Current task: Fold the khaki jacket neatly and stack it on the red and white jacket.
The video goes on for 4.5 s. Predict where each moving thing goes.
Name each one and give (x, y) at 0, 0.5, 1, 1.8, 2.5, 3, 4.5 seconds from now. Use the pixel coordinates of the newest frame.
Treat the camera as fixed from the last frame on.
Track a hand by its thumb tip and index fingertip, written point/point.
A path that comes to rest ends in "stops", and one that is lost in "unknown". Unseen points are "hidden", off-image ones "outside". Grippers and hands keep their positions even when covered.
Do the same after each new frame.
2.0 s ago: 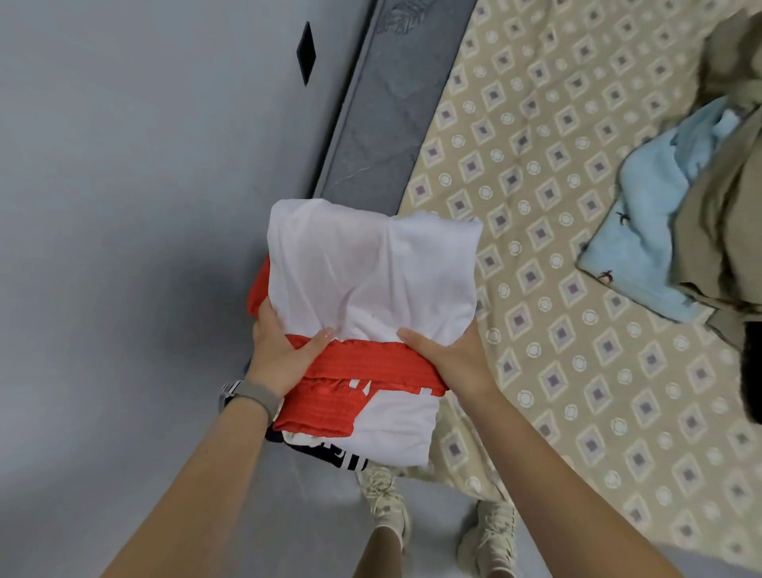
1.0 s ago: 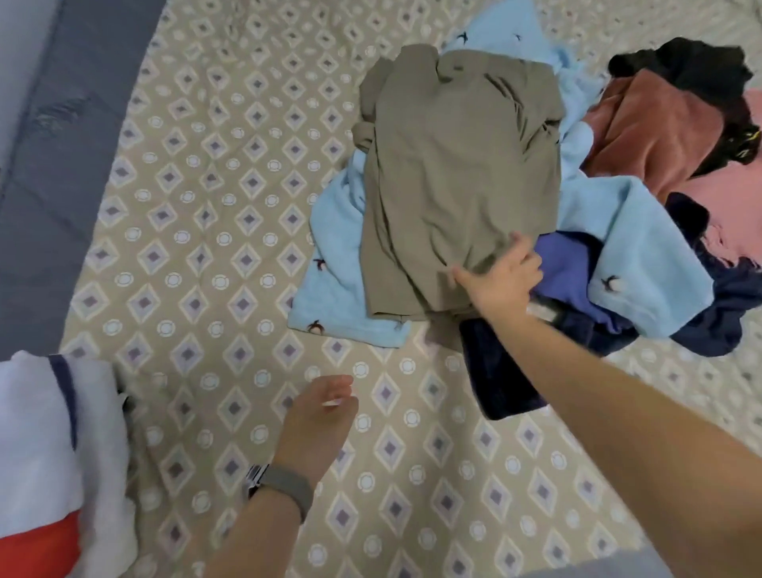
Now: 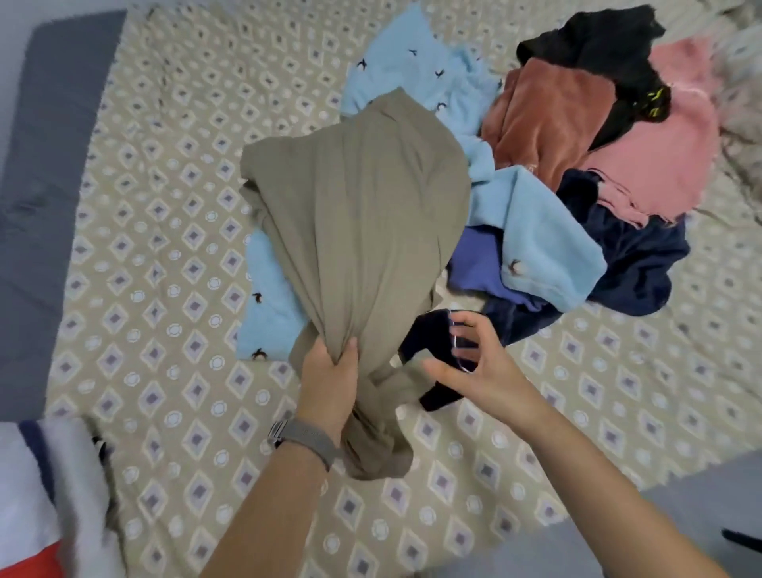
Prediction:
khaki jacket: (363, 238) (346, 458) (717, 500) outside outside outside outside
right hand: (416, 364)/(440, 315) outside unknown

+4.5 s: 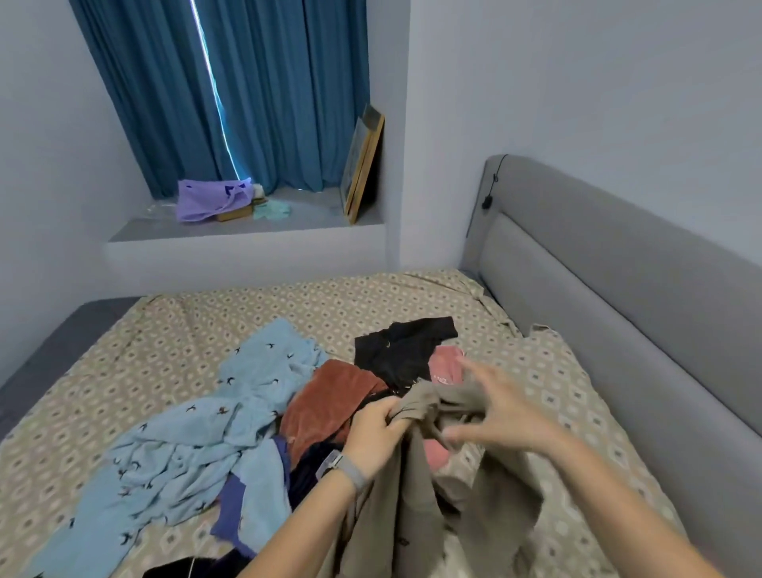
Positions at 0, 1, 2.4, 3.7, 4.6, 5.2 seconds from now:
khaki jacket: (429, 489) (466, 426) (476, 451) (437, 451) (446, 447) (449, 447)
left hand: (413, 413)/(400, 427) (403, 428)/(398, 420) (450, 444)/(411, 387) (450, 350)/(453, 348) (457, 360)/(454, 366) (410, 474)/(382, 448)
right hand: (440, 437)/(447, 365) (543, 321)/(506, 313) (477, 375)/(460, 363) (435, 371)/(430, 352) (473, 417)/(467, 360) (449, 359)/(438, 357)

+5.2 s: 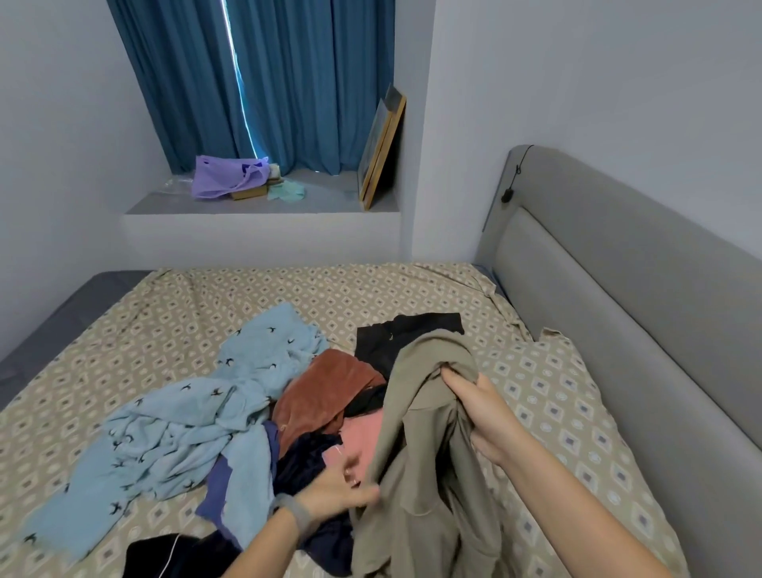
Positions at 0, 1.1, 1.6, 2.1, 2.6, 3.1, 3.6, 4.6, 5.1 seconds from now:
khaki jacket: (429, 465) (392, 469) (407, 454) (384, 452) (354, 442) (379, 420) (388, 400) (421, 474) (411, 467)
left hand: (387, 487)/(365, 451) (422, 355)/(436, 363) (392, 352)/(389, 336) (364, 366)/(378, 365) (292, 357)/(297, 355) (252, 441)/(271, 448) (234, 390)/(253, 387) (341, 461)/(358, 413) (359, 426)/(360, 430)
right hand: (438, 368)/(426, 364) (432, 450)/(435, 395) (420, 329)/(438, 361) (431, 423)/(429, 382) (439, 399)/(417, 387) (446, 292)/(430, 297) (526, 268)/(518, 273) (424, 380)/(408, 381) (458, 391)/(455, 406)

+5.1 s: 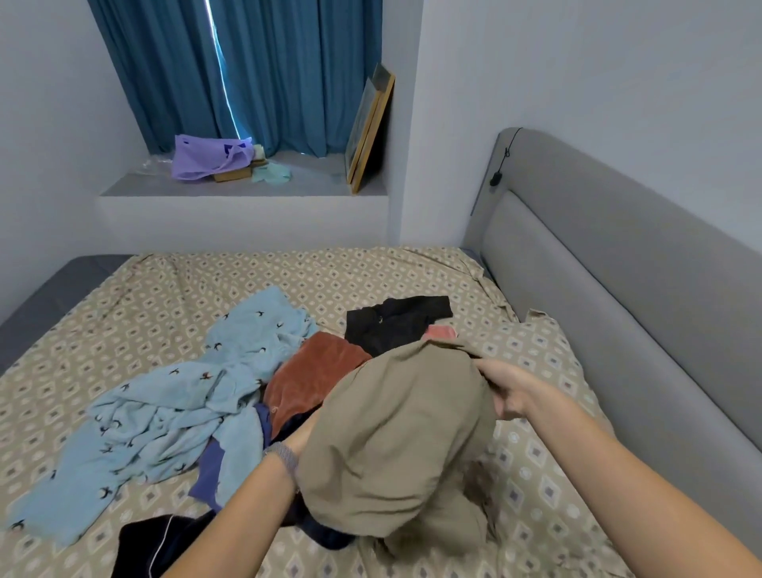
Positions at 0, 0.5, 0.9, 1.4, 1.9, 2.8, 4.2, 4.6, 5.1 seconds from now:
khaki jacket: (405, 441) (399, 475) (406, 479) (414, 482) (397, 457) (398, 447) (396, 493) (398, 471) (387, 478)
left hand: (353, 403)/(354, 407) (304, 401)/(322, 398) (353, 390)/(327, 376) (385, 457)/(388, 471) (334, 386)/(344, 383) (316, 363)/(307, 346) (322, 443)/(337, 455) (334, 425)/(336, 424) (353, 447)/(333, 431)
right hand: (450, 367)/(447, 381) (435, 411)/(422, 442) (434, 415)/(415, 444) (426, 373)/(412, 401) (449, 431)/(428, 391) (482, 350)/(476, 344) (453, 466)/(410, 427) (421, 420)/(411, 410) (403, 447)/(414, 424)

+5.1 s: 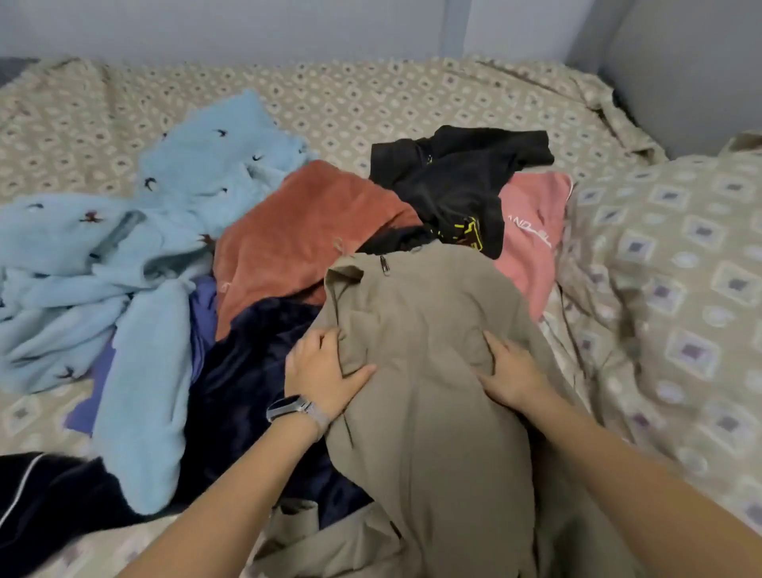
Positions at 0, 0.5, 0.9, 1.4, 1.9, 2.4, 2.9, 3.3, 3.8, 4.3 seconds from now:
khaki jacket: (435, 417) (440, 449) (451, 522) (470, 569) outside outside outside outside outside outside
left hand: (375, 364)/(339, 331) (374, 362)/(341, 332) (318, 517)/(334, 486) outside unknown
right hand: (466, 367)/(485, 330) (477, 376)/(496, 342) (495, 522)/(500, 505) outside outside outside outside outside outside outside

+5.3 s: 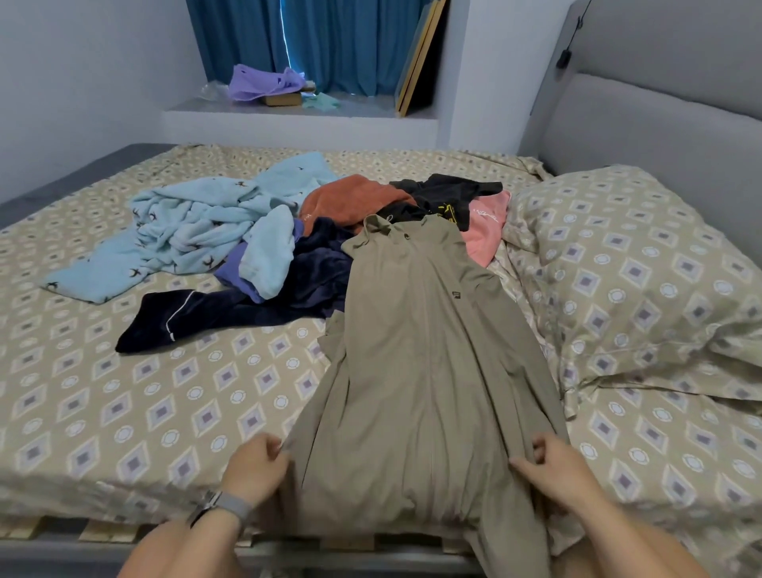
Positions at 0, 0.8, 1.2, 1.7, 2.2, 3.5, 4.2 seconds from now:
khaki jacket: (417, 387) (422, 376) (429, 380) (429, 378) (429, 363) (422, 354) (419, 343)
left hand: (288, 451)/(283, 451) (306, 396)/(292, 405) (304, 393)/(295, 417) (307, 395)/(298, 412) (306, 394)/(300, 410) (442, 410)/(437, 401) (443, 361)/(461, 370)
right hand: (509, 460)/(523, 458) (519, 394)/(531, 397) (516, 393)/(525, 395) (515, 391)/(522, 398) (520, 394)/(524, 401) (482, 440)/(474, 394) (439, 461)/(433, 425)

